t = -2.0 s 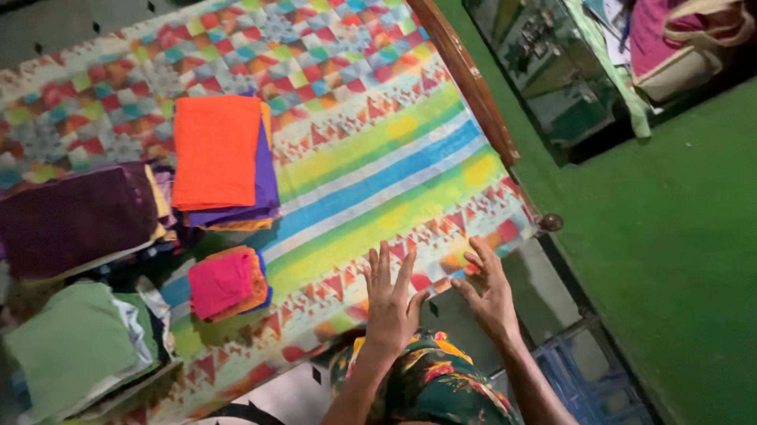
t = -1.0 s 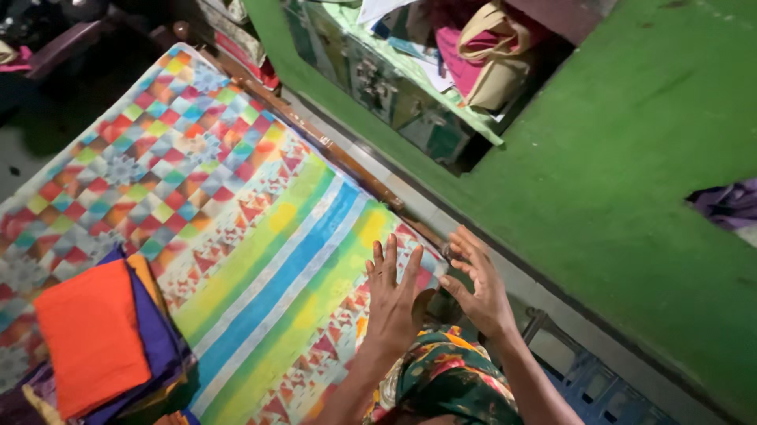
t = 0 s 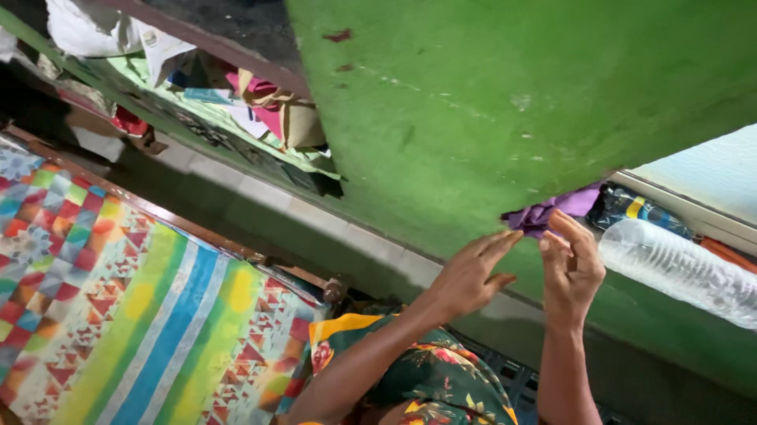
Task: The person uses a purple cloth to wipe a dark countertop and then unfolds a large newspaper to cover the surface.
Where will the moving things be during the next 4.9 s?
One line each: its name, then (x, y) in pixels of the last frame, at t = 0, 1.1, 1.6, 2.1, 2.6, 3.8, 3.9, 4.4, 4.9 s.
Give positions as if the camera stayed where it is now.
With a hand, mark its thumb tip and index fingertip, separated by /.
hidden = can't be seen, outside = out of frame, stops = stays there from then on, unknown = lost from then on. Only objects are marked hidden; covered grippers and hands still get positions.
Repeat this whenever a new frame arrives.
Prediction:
purple cloth: (548, 214) (478, 248) (336, 257) (334, 244) (344, 192) (124, 52) (112, 39) outside outside
left hand: (514, 280)/(518, 229) (416, 246)/(428, 226) (294, 267)/(291, 259) (342, 252)/(321, 220) (299, 217)/(312, 208) (86, 71)/(94, 58) (86, 42)/(80, 29) outside (277, 75)/(285, 27)
right hand: (544, 236)/(555, 218) (509, 250)/(506, 239) (382, 244)/(378, 232) (352, 242)/(342, 211) (383, 171)/(379, 155) (196, 69)/(190, 26) (170, 58)/(169, 38) outside outside

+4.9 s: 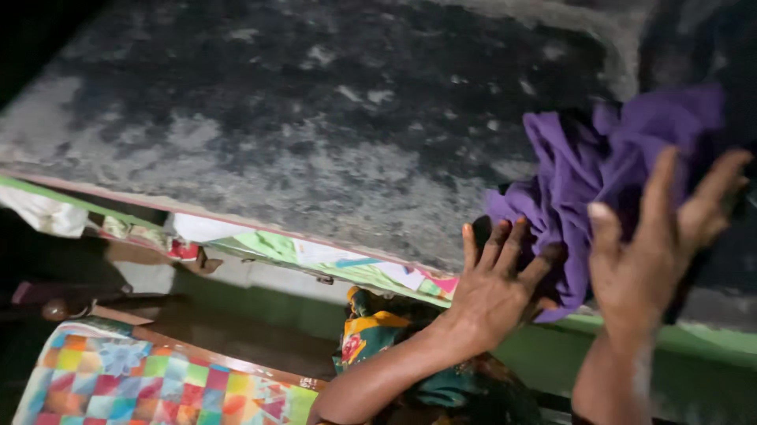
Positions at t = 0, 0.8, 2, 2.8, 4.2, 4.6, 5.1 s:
purple cloth: (597, 177) (437, 171) (385, 112) (351, 52) (123, 186) outside (180, 50)
left hand: (554, 305)/(556, 246) (473, 326)/(439, 286) (448, 239)/(469, 193) (395, 194)/(404, 169) (240, 213)/(256, 187) (258, 106)/(273, 91) (196, 153)/(205, 117)
right hand: (589, 207)/(672, 154) (435, 261)/(415, 204) (435, 106)/(408, 67) (337, 90)/(312, 62) (191, 159)/(118, 158) (268, 11)/outside (187, 85)/(166, 69)

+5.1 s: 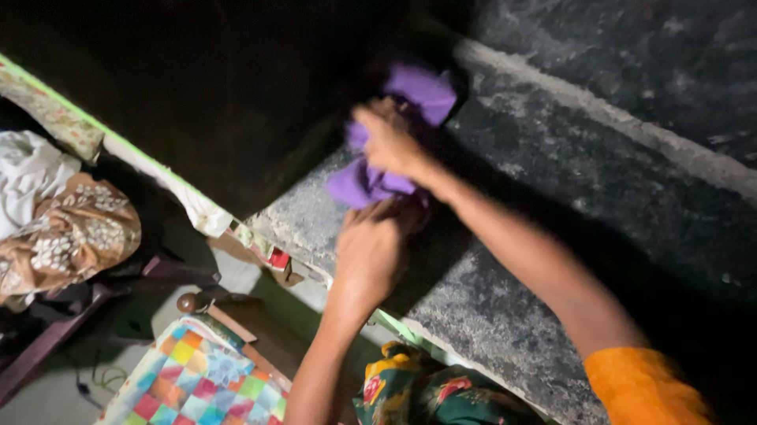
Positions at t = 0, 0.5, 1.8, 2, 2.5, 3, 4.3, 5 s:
purple cloth: (396, 124) (308, 248) (425, 259) (498, 332) outside (520, 412) (356, 212) (295, 286)
left hand: (394, 242)/(417, 211) (340, 327)/(352, 293) (394, 294)/(399, 256) (471, 370)/(478, 339) outside outside (363, 284)/(370, 253) (280, 343)/(277, 308)
right hand: (373, 141)/(361, 123) (352, 208)/(299, 192) (465, 282)/(429, 264) (545, 378)/(505, 348) outside outside (404, 217)/(377, 190) (347, 245)/(299, 251)

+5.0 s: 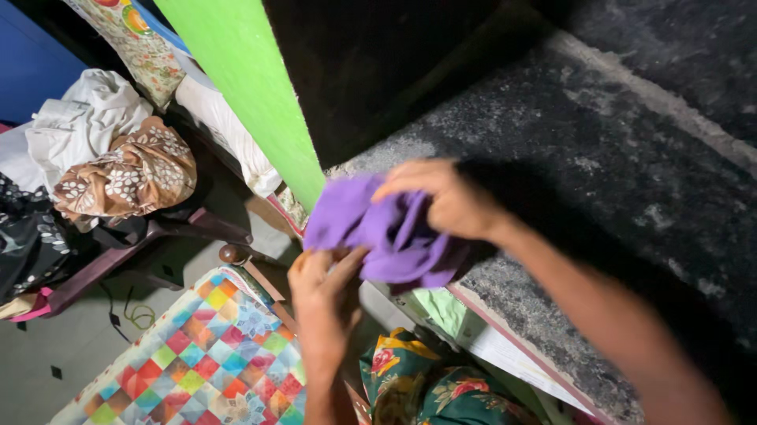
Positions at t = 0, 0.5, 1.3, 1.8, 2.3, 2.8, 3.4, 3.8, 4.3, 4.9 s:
purple cloth: (378, 230) (395, 168) (407, 28) (324, 282) (527, 74) (544, 69) (607, 149) (589, 121) outside (738, 213)
left hand: (354, 281)/(361, 245) (377, 208)/(381, 193) (379, 62)/(388, 18) (299, 274)/(301, 246) (487, 110)/(489, 79) (515, 111)/(512, 94) (540, 153)/(548, 127) (535, 129)/(524, 102) (730, 194)/(724, 183) (656, 286)/(655, 190)
right hand: (431, 201)/(387, 197) (405, 155)/(407, 129) outside (361, 220)/(364, 218) unknown

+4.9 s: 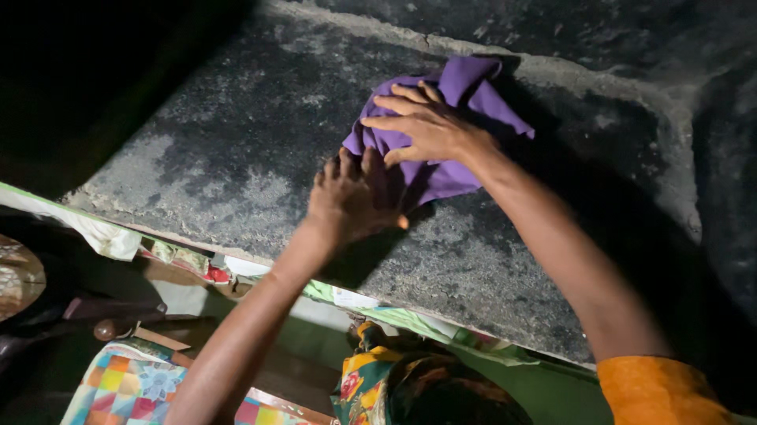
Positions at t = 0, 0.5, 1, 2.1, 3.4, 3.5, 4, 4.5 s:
purple cloth: (440, 130) (571, 123) (580, 163) (506, 300) (198, 231) (168, 232) (175, 317) (248, 351)
left hand: (407, 219)/(370, 142) (544, 162)/(531, 117) (525, 185)/(527, 176) (451, 356)/(486, 316) (172, 331)/(160, 284) (152, 342)/(133, 296) (171, 375)/(161, 338) (242, 389)/(235, 348)
right hand: (391, 165)/(369, 121) (562, 117)/(573, 91) (588, 173)/(611, 157) (531, 349)/(541, 283) (214, 273)/(184, 229) (170, 279)/(132, 247) (209, 322)/(164, 317) (268, 355)/(242, 339)

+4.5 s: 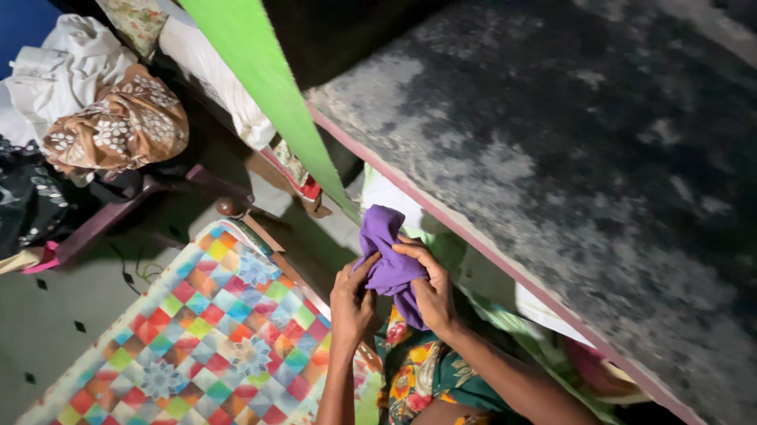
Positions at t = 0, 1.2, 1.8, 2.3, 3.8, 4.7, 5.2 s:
purple cloth: (390, 262) (478, 370) (453, 312) (460, 346) outside outside outside
left hand: (366, 292)/(376, 253) (463, 386)/(449, 348) (427, 333)/(430, 314) (432, 369)/(434, 351) outside outside outside
right hand: (413, 275)/(395, 249) outside/(514, 375) (481, 390)/(487, 352) outside/(503, 417) outside outside outside

